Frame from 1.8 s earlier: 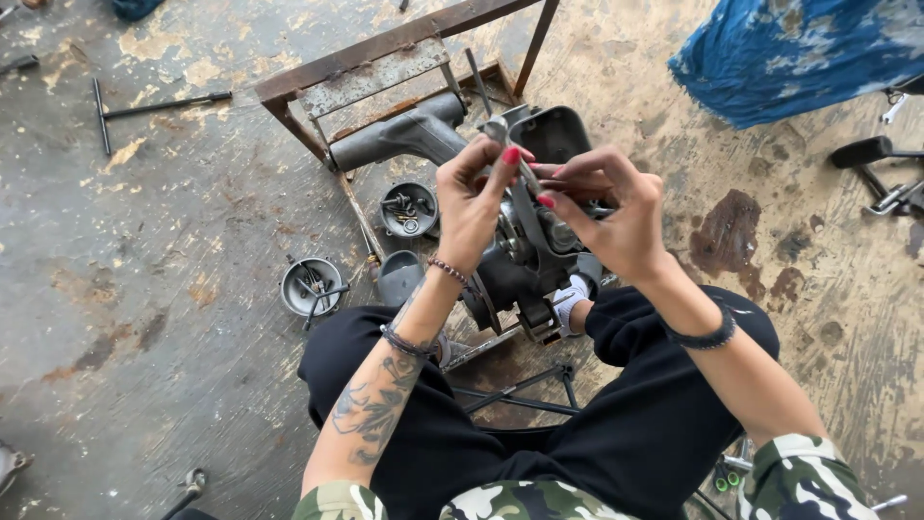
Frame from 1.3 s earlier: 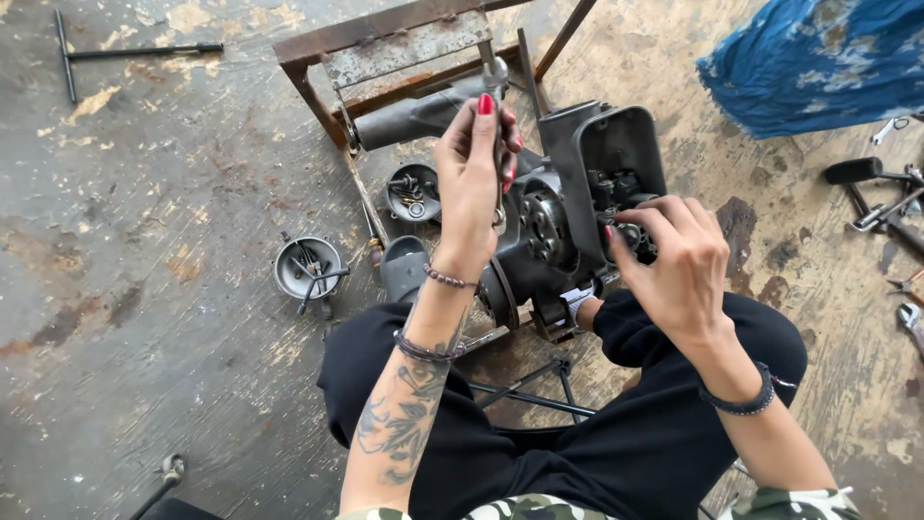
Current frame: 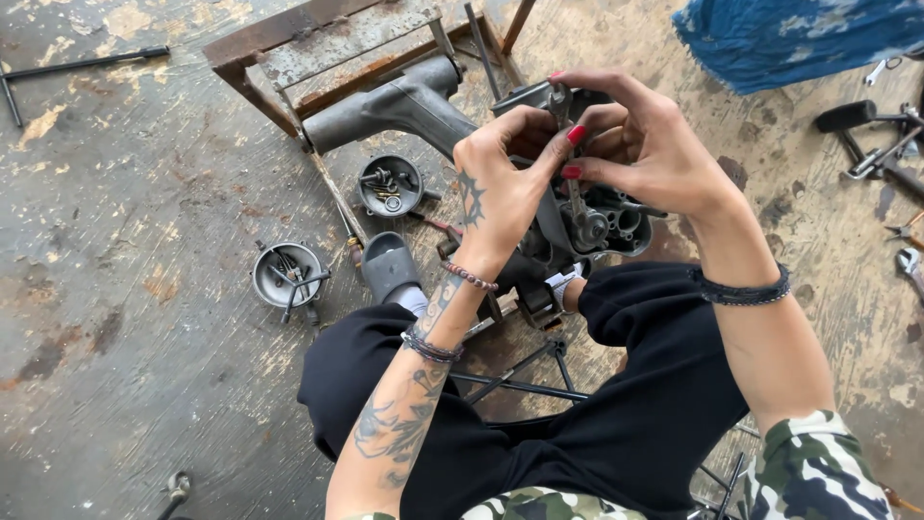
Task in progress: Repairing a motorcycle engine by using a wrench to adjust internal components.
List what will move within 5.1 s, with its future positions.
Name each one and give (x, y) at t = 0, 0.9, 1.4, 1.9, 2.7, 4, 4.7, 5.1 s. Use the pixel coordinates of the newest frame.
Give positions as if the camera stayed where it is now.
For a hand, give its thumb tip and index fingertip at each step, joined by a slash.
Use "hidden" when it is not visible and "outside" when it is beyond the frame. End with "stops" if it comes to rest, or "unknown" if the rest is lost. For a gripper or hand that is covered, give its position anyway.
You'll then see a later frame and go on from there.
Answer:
silver combination wrench: (569, 159) (588, 146) (601, 147) (629, 165) (653, 189) (571, 272) (558, 268) (569, 272)
left hand: (573, 129)/(562, 135) (598, 180)/(578, 149) (591, 192)/(579, 169) (609, 195)/(603, 181) (547, 137)/(542, 134) (582, 244)/(571, 266) (573, 237)/(553, 259) (582, 244)/(566, 270)
right hand: (568, 171)/(554, 80) (580, 161)/(587, 82) (585, 163)/(618, 93) (616, 181)/(646, 141) (666, 195)/(664, 186) (567, 302)/(580, 272) (557, 298)/(549, 275) (564, 299)/(549, 289)

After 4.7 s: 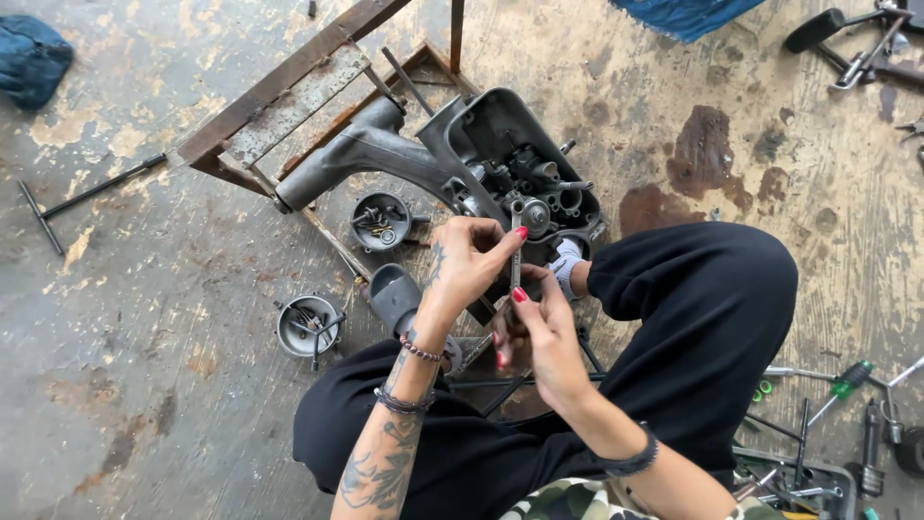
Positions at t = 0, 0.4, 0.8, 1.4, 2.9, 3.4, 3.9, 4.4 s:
silver combination wrench: (517, 263) (525, 264) (518, 262) (513, 265) (537, 250) (493, 240) (459, 201) (493, 165)
left hand: (523, 231)/(512, 256) (529, 236)/(522, 263) (522, 229)/(509, 259) (518, 234)/(508, 260) (533, 228)/(537, 247) (514, 227)/(507, 254) (493, 206)/(474, 193) (505, 189)/(496, 167)
right hand: (519, 291)/(511, 271) (526, 291)/(512, 284) (517, 282)/(500, 302) (509, 283)/(491, 310) (548, 273)/(534, 250) (557, 322)/(547, 267) (625, 307)/(611, 259) (649, 305)/(637, 258)

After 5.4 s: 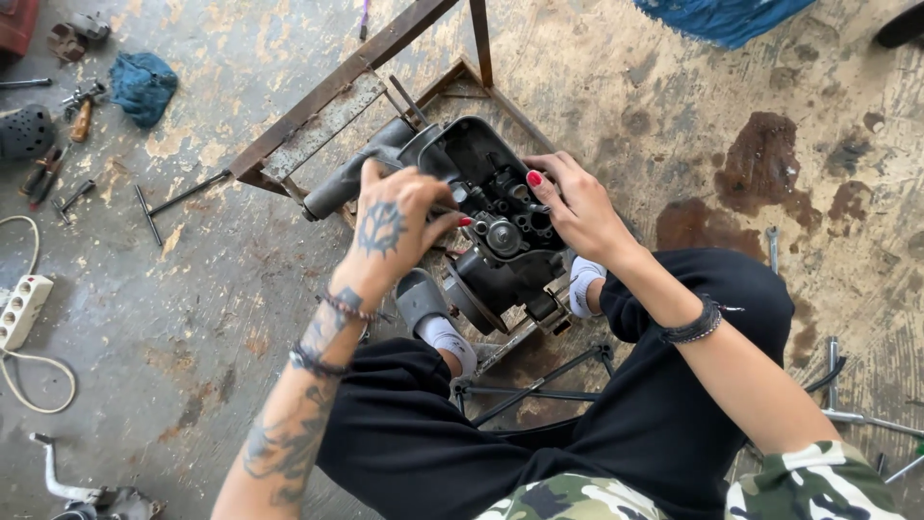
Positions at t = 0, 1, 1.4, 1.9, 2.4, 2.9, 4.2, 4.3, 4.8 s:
silver combination wrench: (436, 211) (432, 240) (438, 233) (461, 193) (419, 199) (434, 243) (467, 191) (474, 190) (433, 223)
left hand: (468, 214)/(453, 200) (464, 232)/(456, 233) (464, 223)/(451, 226) (471, 216)/(469, 182) (451, 205)/(436, 197) (465, 235)/(456, 235) (478, 209)/(479, 173) (477, 210)/(486, 173) (460, 217)/(443, 215)

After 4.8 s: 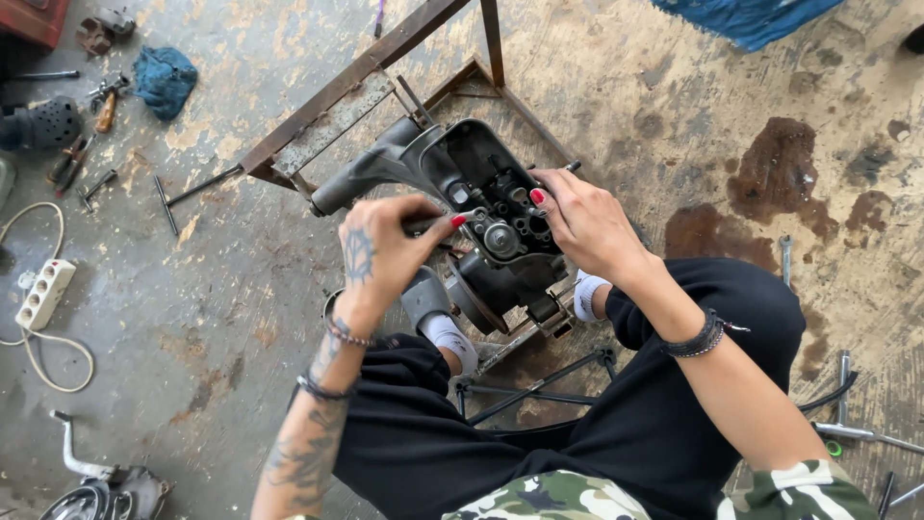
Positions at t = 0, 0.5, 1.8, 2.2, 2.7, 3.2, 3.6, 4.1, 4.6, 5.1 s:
silver combination wrench: (430, 224) (434, 245) (449, 190) (447, 165) (428, 195) (447, 214) (465, 194) (464, 163) (447, 177) (457, 167)
left hand: (457, 218)/(440, 216) (456, 238)/(444, 241) (468, 211)/(458, 192) (460, 190)/(448, 162) (432, 202)/(433, 165) (452, 224)/(449, 191) (470, 212)/(462, 188) (422, 167)/(404, 146) stops
right hand: (537, 190)/(531, 174) (537, 193)/(530, 177) (541, 198)/(533, 182) (543, 201)/(538, 164) (517, 212)/(515, 186) (474, 252)/(479, 232) (460, 187)/(454, 171) (450, 127)/(449, 132) (427, 144)/(428, 157) (441, 131)/(441, 144)

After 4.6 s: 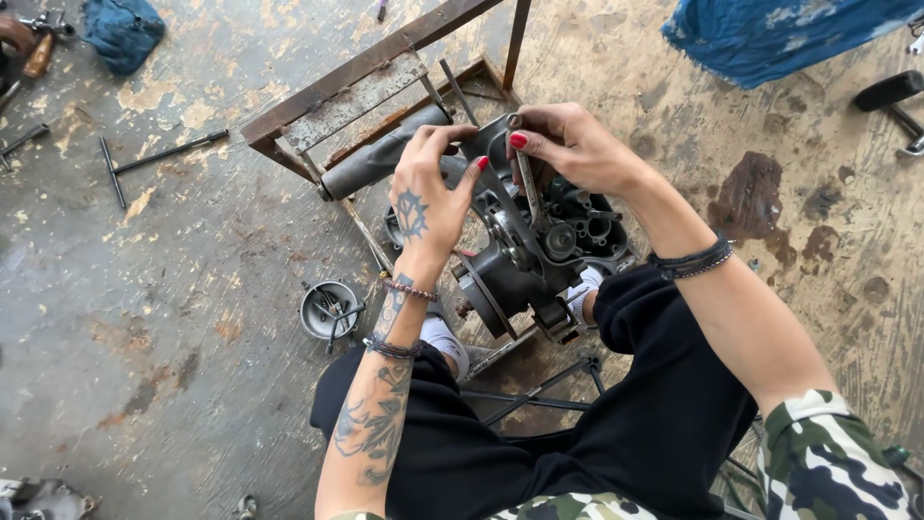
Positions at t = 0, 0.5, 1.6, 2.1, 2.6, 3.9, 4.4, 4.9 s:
silver combination wrench: (525, 173) (526, 164) (531, 167) (562, 167) (559, 157) (513, 174) (515, 178) (560, 169)
left hand: (488, 153)/(478, 129) (493, 158)/(477, 128) (480, 182)/(477, 128) (478, 183)/(476, 130) (485, 176)/(476, 133) (487, 183)/(479, 125) stops
right hand: (512, 135)/(506, 150) (517, 124)/(512, 139) (518, 134)/(514, 141) (564, 131)/(569, 142) (563, 113)/(556, 129) (490, 146)/(492, 160) (499, 146)/(496, 155) (567, 138)/(569, 150)

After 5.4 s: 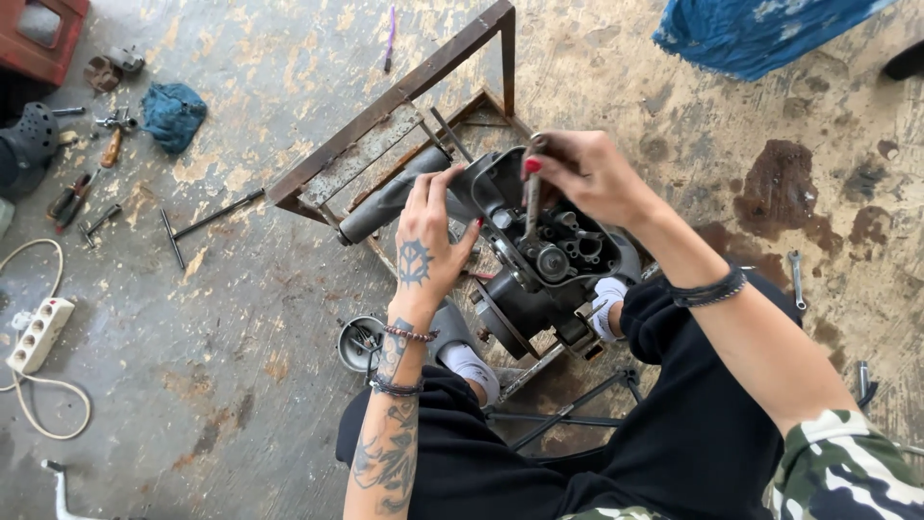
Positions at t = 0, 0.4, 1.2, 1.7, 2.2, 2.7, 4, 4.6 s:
silver combination wrench: (533, 192) (513, 196) (509, 200) (507, 200) (509, 202) (535, 197) (532, 173) (519, 199)
left hand: (475, 223)/(461, 165) (474, 224)/(461, 166) (475, 228)/(460, 168) (473, 226)/(460, 166) (472, 225)/(460, 168) (477, 229)/(460, 169) (532, 261)/(454, 157) (527, 259)/(453, 159)
right hand: (529, 168)/(535, 176) (498, 162)/(512, 183) (493, 168)/(481, 156) (487, 175)/(469, 150) (491, 176)/(476, 149) (526, 169)/(524, 154) (529, 130)/(529, 147) (504, 156)/(507, 172)

